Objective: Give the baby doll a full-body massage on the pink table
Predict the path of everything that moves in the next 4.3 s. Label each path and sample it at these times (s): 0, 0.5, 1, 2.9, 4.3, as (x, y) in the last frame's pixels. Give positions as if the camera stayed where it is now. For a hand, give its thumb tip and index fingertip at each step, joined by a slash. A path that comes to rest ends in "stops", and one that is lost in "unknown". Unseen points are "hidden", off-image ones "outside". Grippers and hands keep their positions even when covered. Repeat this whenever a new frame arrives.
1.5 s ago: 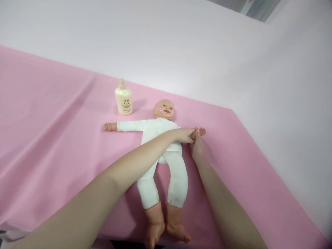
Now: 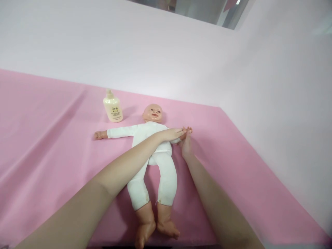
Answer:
baby doll in white outfit: (153, 149) (152, 148) (153, 148) (155, 147) (148, 154)
left hand: (187, 131)/(186, 137) (180, 142)/(186, 139) (182, 140)/(191, 133) (135, 138)/(136, 140) (133, 132)/(130, 135)
right hand: (189, 128)/(182, 125) (178, 130)/(177, 127) (186, 128)/(185, 125) (194, 133)/(197, 131) unknown

